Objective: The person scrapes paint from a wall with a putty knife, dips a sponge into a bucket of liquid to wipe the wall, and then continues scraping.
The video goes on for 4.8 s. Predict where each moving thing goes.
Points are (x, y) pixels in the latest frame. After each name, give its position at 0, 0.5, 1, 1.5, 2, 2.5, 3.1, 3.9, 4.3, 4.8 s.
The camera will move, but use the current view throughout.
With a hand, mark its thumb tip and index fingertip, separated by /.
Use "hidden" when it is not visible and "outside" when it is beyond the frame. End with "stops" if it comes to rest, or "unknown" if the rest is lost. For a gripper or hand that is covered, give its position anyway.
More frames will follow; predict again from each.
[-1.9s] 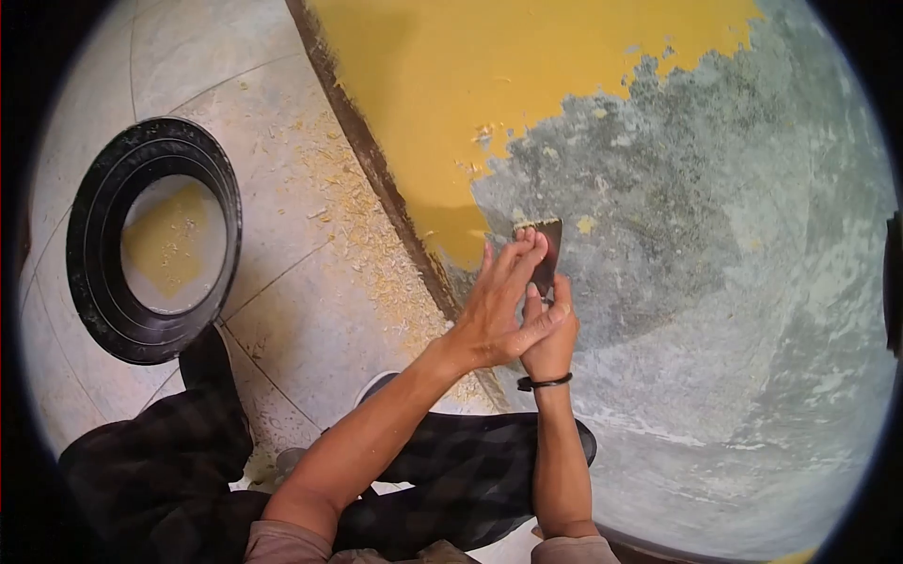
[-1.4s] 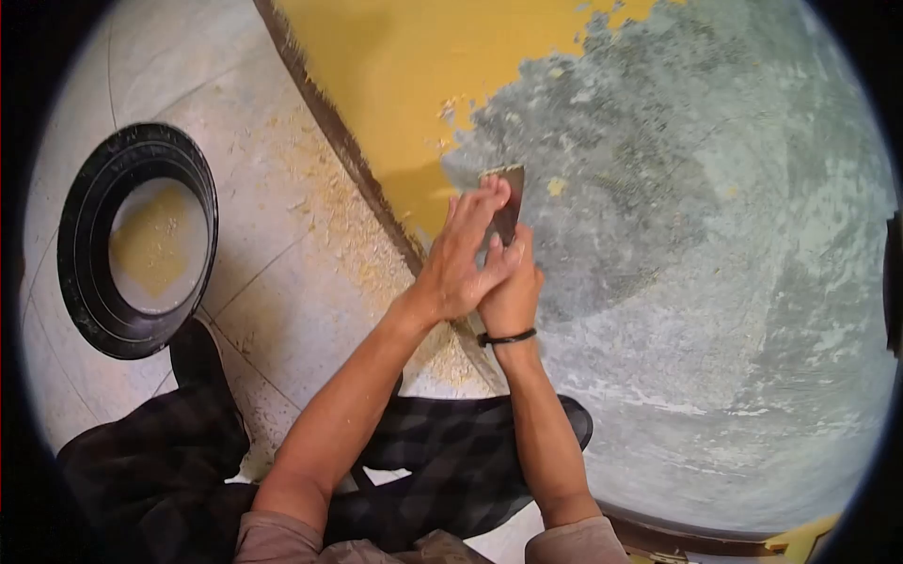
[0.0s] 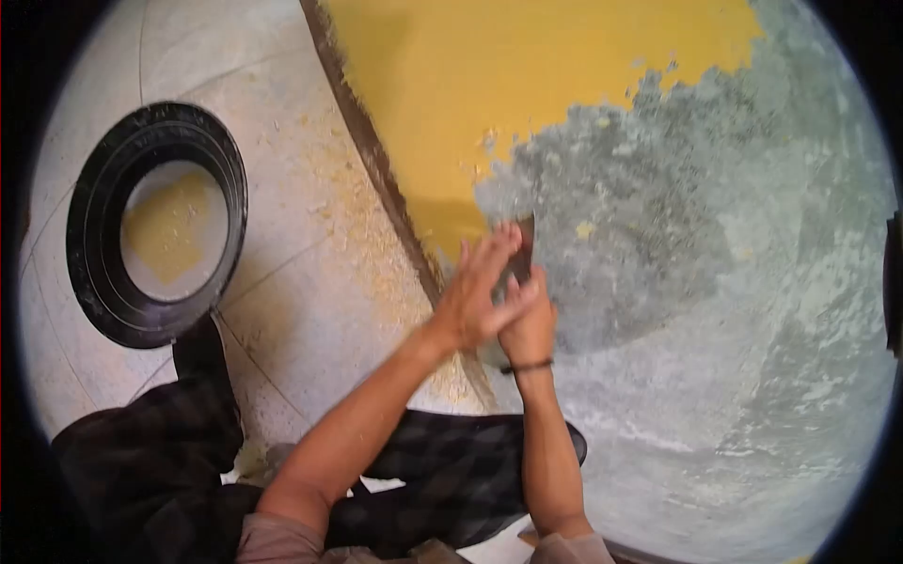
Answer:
metal putty knife: (522, 257) (505, 268) (499, 278) (487, 258) (486, 244) (493, 270) (489, 265) (490, 262) (489, 259) (483, 254)
left hand: (527, 298)/(518, 243) (521, 310)/(501, 246) (507, 303)/(500, 253) (502, 287)/(491, 236) (500, 283)/(487, 231) (507, 310)/(490, 252) (509, 303)/(491, 241) (509, 302)/(488, 238) unknown
right hand: (506, 288)/(520, 270) (494, 290)/(502, 274) (489, 302)/(494, 286) (474, 280)/(480, 270) (477, 265)/(487, 249) (483, 295)/(490, 281) (482, 288)/(488, 280) (478, 286)/(491, 268) (477, 280)/(484, 266) (471, 279)/(481, 264)

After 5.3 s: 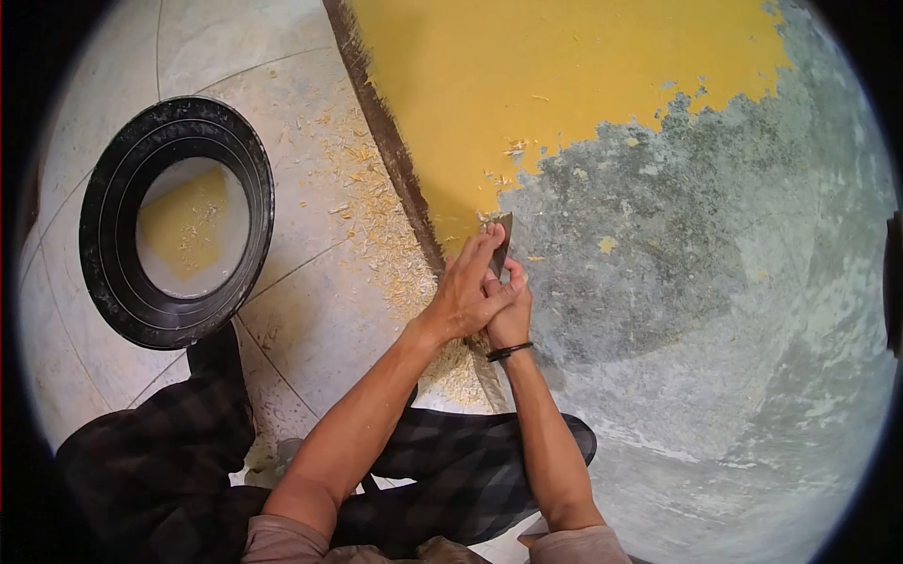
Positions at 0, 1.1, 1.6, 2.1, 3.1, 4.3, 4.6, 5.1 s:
metal putty knife: (499, 254) (501, 296) (504, 292) (490, 272) (490, 273) (495, 291) (496, 277) (498, 283)
left hand: (521, 287)/(498, 231) (515, 317)/(505, 271) (522, 313)/(505, 269) (507, 292)/(488, 252) (501, 282)/(487, 269) (510, 289)/(503, 277) (508, 275)/(501, 264) (512, 278)/(506, 269)
right hand: (489, 273)/(494, 261) (491, 310)/(497, 292) (499, 305)/(497, 292) (482, 290)/(481, 282) (486, 314)/(500, 287) (492, 321)/(495, 302) (494, 305)/(495, 290) (498, 309)/(498, 295)

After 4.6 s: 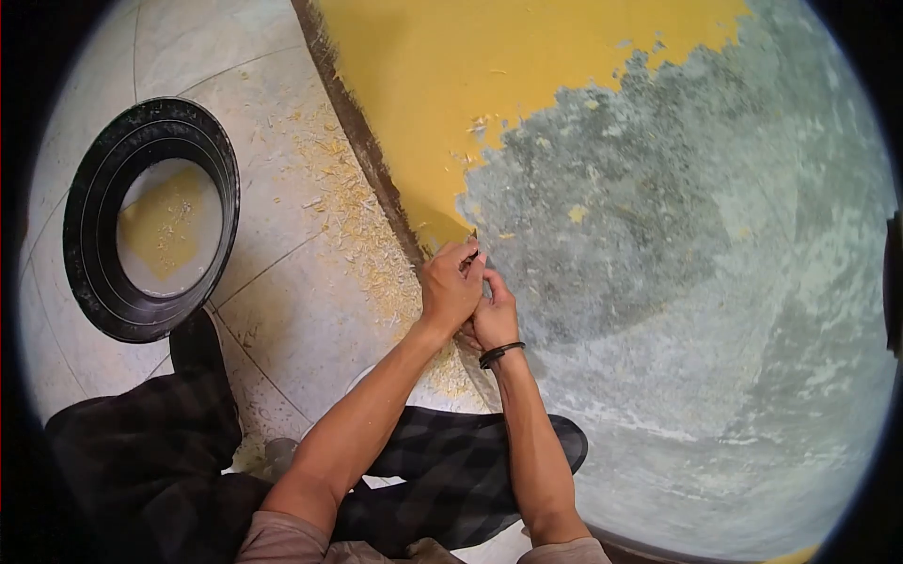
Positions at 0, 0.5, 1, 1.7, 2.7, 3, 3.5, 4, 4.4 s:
metal putty knife: (468, 258) (471, 264) (464, 256) (450, 242) (461, 266) (440, 243) (453, 260) (444, 259) (457, 269)
left hand: (480, 255)/(473, 244) (485, 257)/(479, 249) (478, 250)/(471, 243) (468, 237)/(459, 230) (476, 260)/(470, 254) (454, 238)/(448, 235) (467, 255)/(460, 250) (460, 254)/(453, 249) (471, 265)/(463, 255)
right hand: (468, 287)/(469, 271) (472, 290)/(472, 276) (466, 280)/(467, 272) (454, 268)/(459, 258) (464, 294)/(467, 280) (446, 271)/(448, 262) (453, 286)/(458, 277) (447, 281)/(449, 275) (455, 289)/(457, 282)

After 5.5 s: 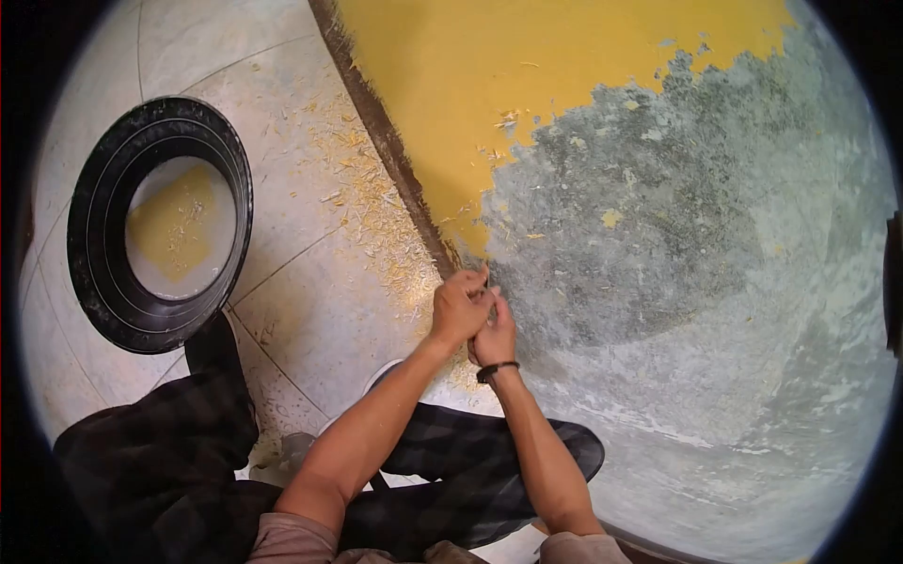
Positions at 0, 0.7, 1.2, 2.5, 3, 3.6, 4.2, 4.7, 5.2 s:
metal putty knife: (480, 288) (471, 281) (466, 271) (471, 276) (465, 264) (477, 274) (472, 264) (462, 250) (477, 259)
left hand: (494, 289)/(486, 269) (486, 278)/(480, 261) (482, 271)/(474, 257) (487, 275)/(478, 260) (481, 263)/(475, 251) (496, 272)/(489, 258) (487, 260)/(479, 246) (477, 250)/(471, 245) (491, 256)/(483, 241)
right hand: (476, 301)/(479, 293) (470, 292)/(474, 285) (466, 287)/(472, 280) (469, 290)/(472, 286) (465, 279)/(468, 276) (476, 288)/(480, 281) (469, 278)/(473, 277) (465, 268)/(466, 268) (477, 272)/(480, 270)

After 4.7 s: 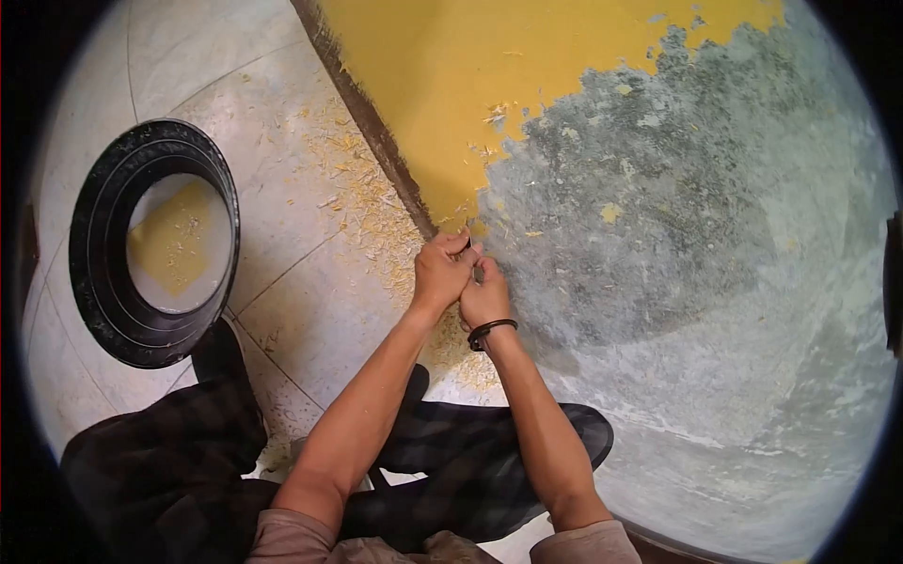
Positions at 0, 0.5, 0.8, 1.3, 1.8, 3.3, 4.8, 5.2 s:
metal putty knife: (461, 250) (476, 259) (483, 266) (491, 265) (490, 257) (512, 260) (507, 268) (501, 261)
left hand: (476, 249)/(470, 244) (490, 255)/(482, 240) (499, 261)/(491, 243) (508, 261)/(500, 246) (506, 251)/(497, 234) (531, 249)/(522, 233) (531, 280)/(510, 242) (531, 273)/(503, 234)
right hand: (464, 268)/(467, 268) (477, 273)/(481, 270) (481, 276)/(488, 273) (486, 278)/(490, 276) (488, 271)/(490, 270) (513, 289)/(517, 269) (512, 278)/(505, 268) (493, 279)/(497, 268)

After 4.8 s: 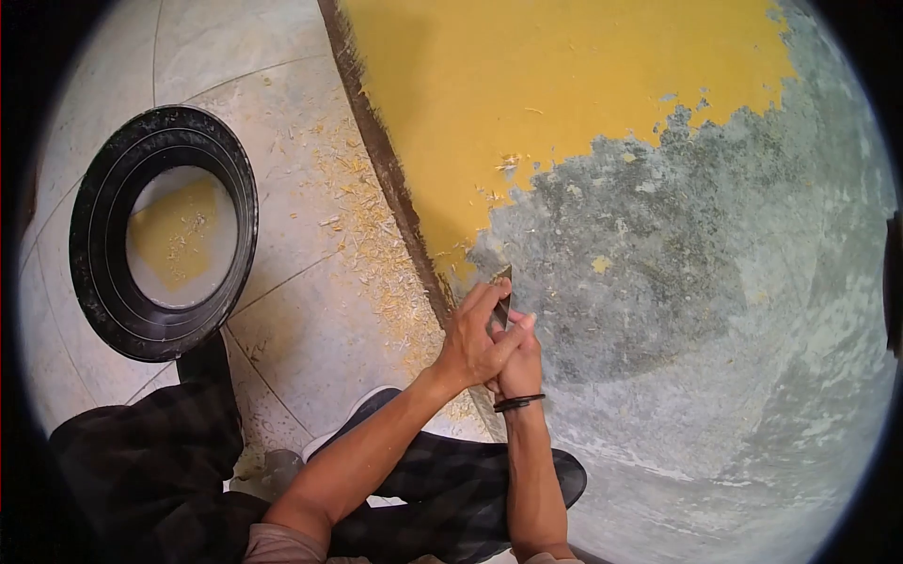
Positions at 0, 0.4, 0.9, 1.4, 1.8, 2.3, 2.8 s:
metal putty knife: (501, 306) (495, 299) (489, 283) (492, 292) (490, 287) (472, 269) (466, 279)
left hand: (524, 319)/(506, 282) (525, 312)/(501, 275) (512, 293)/(496, 261) (515, 299)/(500, 262) (511, 295)/(495, 260) (491, 274)/(476, 247) (477, 283)/(469, 266)
right hand: (504, 315)/(497, 305) (486, 315)/(489, 305) (481, 302)/(486, 287) (488, 302)/(492, 284) (495, 291)/(486, 281) (468, 277)/(468, 273) (457, 285)/(455, 286)

